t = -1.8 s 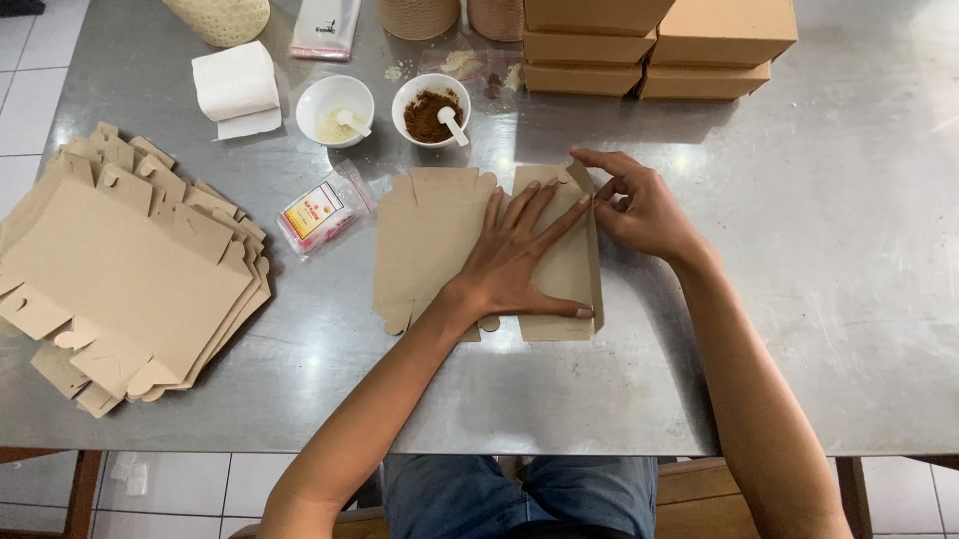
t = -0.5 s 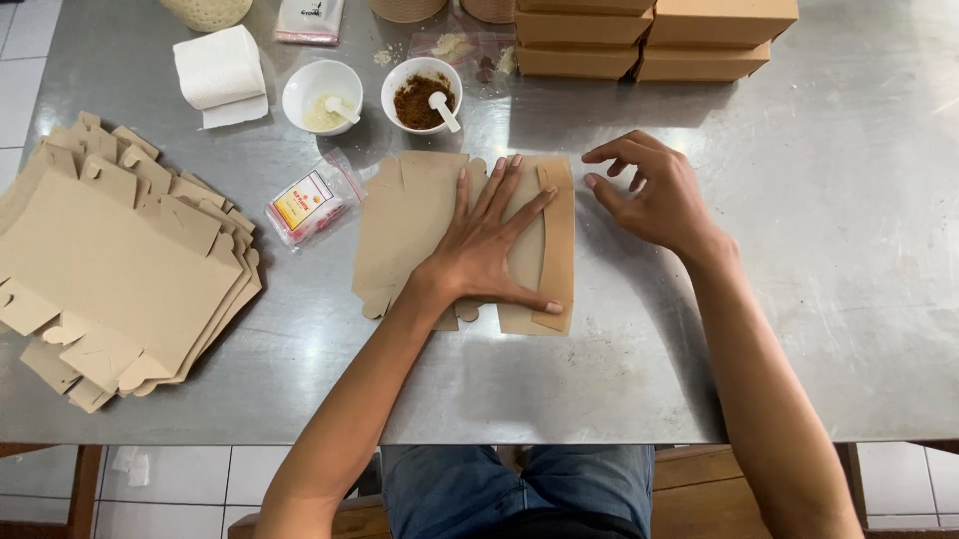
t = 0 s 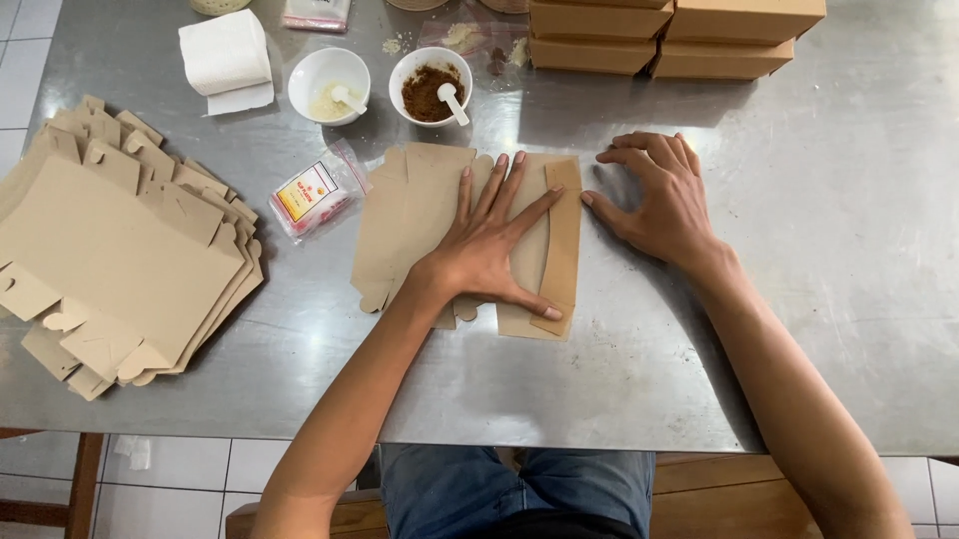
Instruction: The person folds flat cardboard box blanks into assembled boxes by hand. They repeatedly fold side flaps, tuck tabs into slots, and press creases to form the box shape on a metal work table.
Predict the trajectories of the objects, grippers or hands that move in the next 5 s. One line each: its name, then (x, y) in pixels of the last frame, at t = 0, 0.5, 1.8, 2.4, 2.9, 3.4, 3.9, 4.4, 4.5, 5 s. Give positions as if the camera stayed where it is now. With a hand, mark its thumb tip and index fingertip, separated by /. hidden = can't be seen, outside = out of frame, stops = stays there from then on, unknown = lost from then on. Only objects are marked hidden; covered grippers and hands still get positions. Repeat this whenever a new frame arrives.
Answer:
right hand: (587, 198)/(601, 157) (574, 222)/(600, 147) (559, 266)/(584, 152) (577, 194)/(615, 129) (564, 254)/(598, 139) (560, 296)/(580, 156) (560, 243)/(588, 146) (577, 199)/(609, 139) (573, 222)/(608, 136) (555, 288)/(576, 155)

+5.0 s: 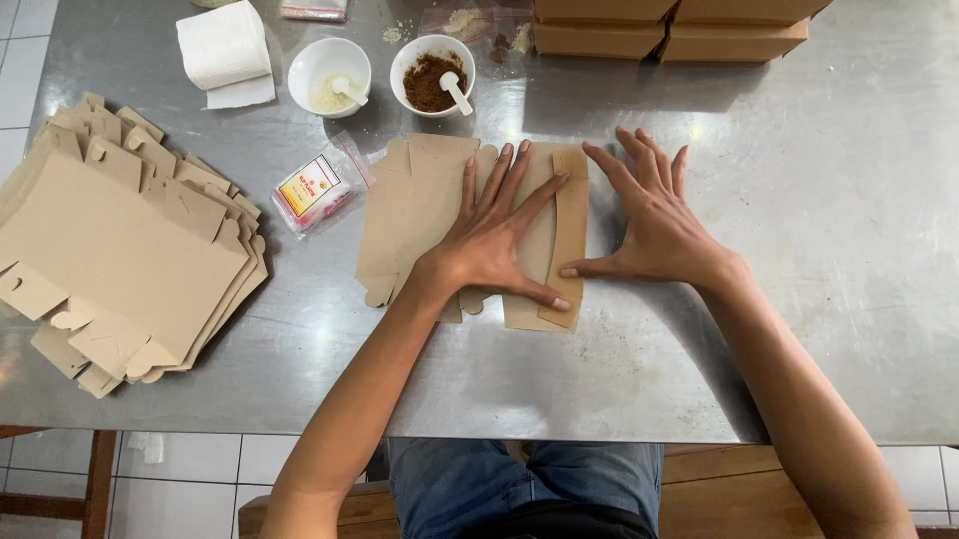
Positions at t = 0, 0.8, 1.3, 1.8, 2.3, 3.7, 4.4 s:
flat brown cardboard box blank: (474, 232) (526, 206) (540, 205) (495, 248) (499, 249) (489, 252) (478, 249)
left hand: (568, 317)/(570, 170) (546, 235)/(515, 106) (482, 217)/(450, 155) (554, 253)/(554, 229) (568, 254)/(566, 215) (571, 243)/(570, 187) (577, 276)/(582, 198)
right hand: (563, 280)/(583, 144) (644, 192)/(645, 146) (710, 199)/(714, 201) (622, 255)/(603, 279) (643, 199)/(652, 189) (629, 199)/(617, 171) (587, 212)/(618, 147)

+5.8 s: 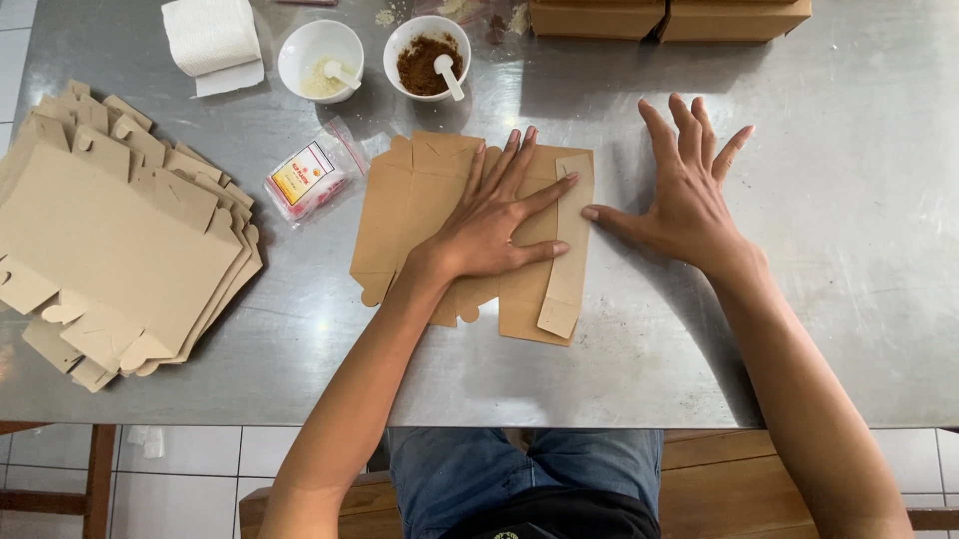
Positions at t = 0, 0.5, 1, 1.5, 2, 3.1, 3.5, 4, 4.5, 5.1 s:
left hand: (565, 248)/(579, 175) (572, 250)/(577, 180) (572, 250)/(578, 180) (571, 248)/(576, 179) (565, 248)/(577, 177) (566, 248)/(578, 176) (565, 247)/(577, 177) (571, 250)/(576, 180) (574, 256)/(574, 182) (522, 238)/(546, 141)
right hand: (585, 214)/(643, 103) (579, 227)/(626, 116) (573, 290)/(595, 139) (574, 285)/(588, 140) (588, 205)/(628, 107) (574, 306)/(581, 149) (575, 268)/(601, 132) (580, 205)/(617, 122) (571, 252)/(592, 132) (601, 280)/(546, 241)

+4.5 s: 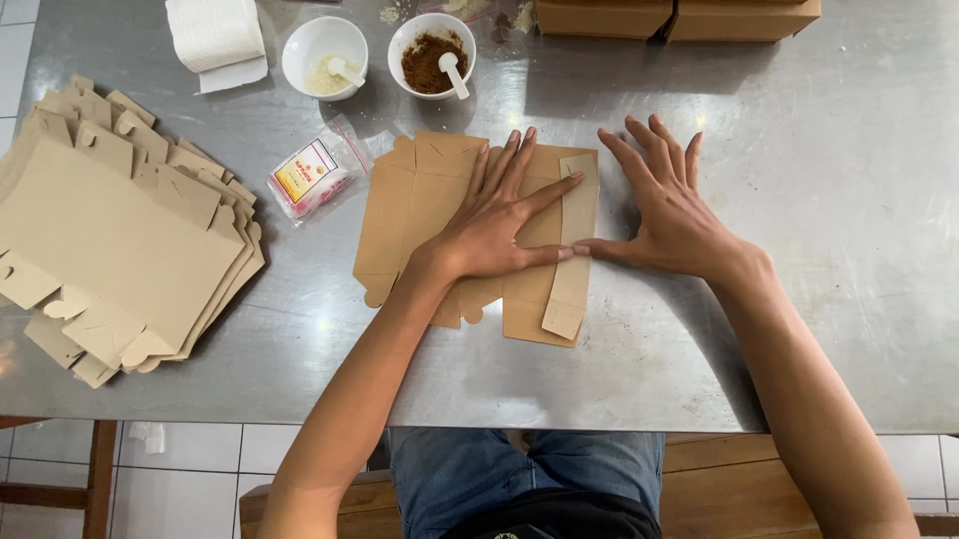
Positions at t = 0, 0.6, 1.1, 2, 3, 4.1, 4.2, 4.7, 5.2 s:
flat brown cardboard box blank: (478, 235) (478, 239) (513, 282) (474, 290) stops
left hand: (579, 257)/(579, 183) (527, 238)/(552, 140) (524, 302)/(536, 190) (511, 280)/(517, 219) (592, 274)/(555, 225) (592, 278)/(570, 180) stops
right hand: (576, 253)/(599, 132) (606, 281)/(551, 242) (625, 296)/(612, 308) (603, 280)/(618, 237) (606, 267)/(601, 235) (615, 271)/(605, 223) (616, 271)/(607, 220) (603, 250)/(598, 209) (616, 264)/(602, 212)

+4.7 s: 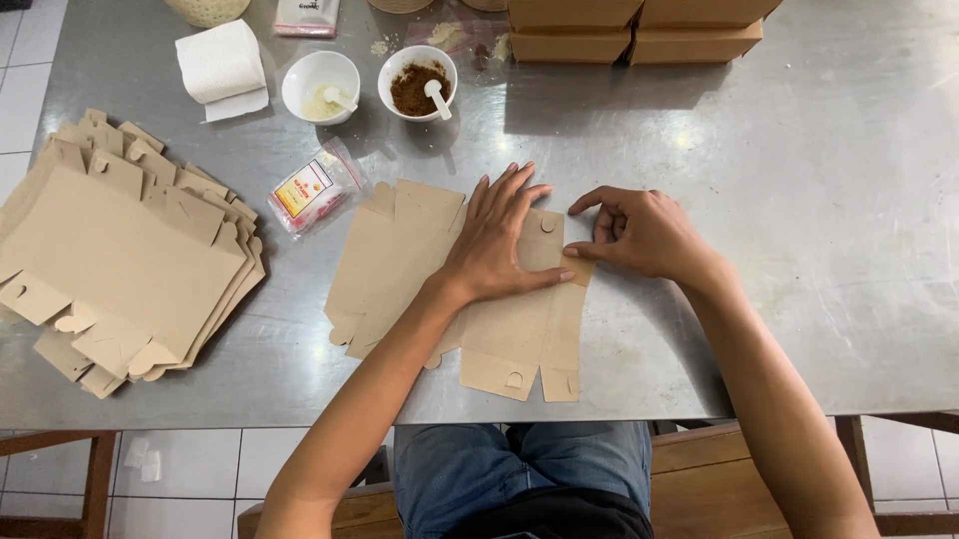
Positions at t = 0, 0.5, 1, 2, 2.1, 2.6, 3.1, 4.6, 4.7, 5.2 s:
left hand: (571, 281)/(551, 191) (572, 280)/(551, 191) (573, 280)/(550, 191) (572, 280)/(551, 192) (573, 279)/(550, 192) (573, 281)/(550, 192) (574, 280)/(547, 190) (554, 251)/(533, 185) stops
right hand: (581, 252)/(575, 215) (593, 265)/(579, 218) (589, 265)/(578, 210) (593, 270)/(577, 214) (594, 271)/(578, 214) (587, 265)/(576, 205) (574, 245)/(577, 200) (582, 393)/(587, 347) (571, 388)/(581, 352) (565, 362)/(572, 347)

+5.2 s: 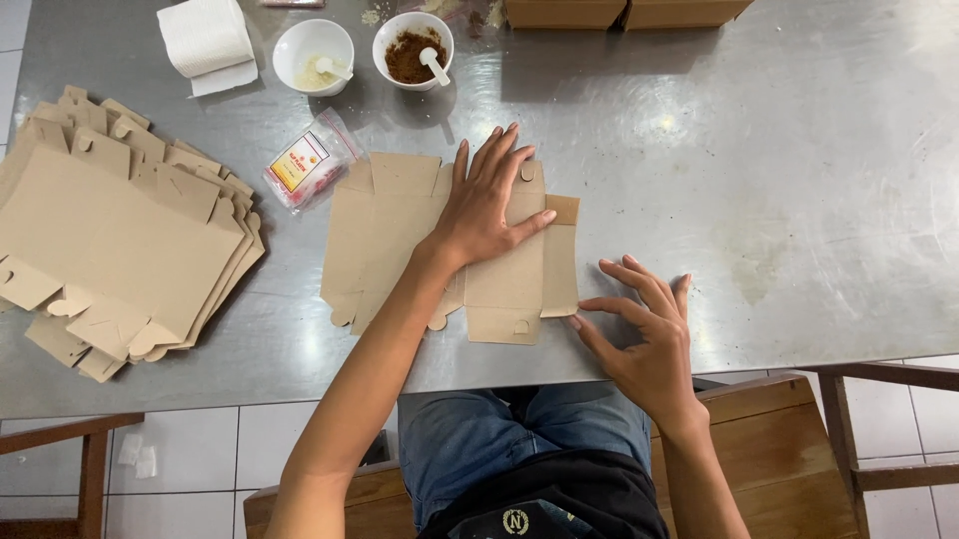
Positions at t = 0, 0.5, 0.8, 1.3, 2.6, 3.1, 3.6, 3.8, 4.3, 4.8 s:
left hand: (555, 216)/(534, 153) (571, 282)/(557, 167) stops
right hand: (572, 323)/(579, 308) (575, 299)/(589, 274) (558, 304)/(597, 261) (564, 301)/(597, 258) (558, 308)/(600, 253) (579, 304)/(601, 256) (554, 309)/(601, 255) (548, 309)/(600, 255) (573, 303)/(601, 257) (565, 304)/(597, 258)

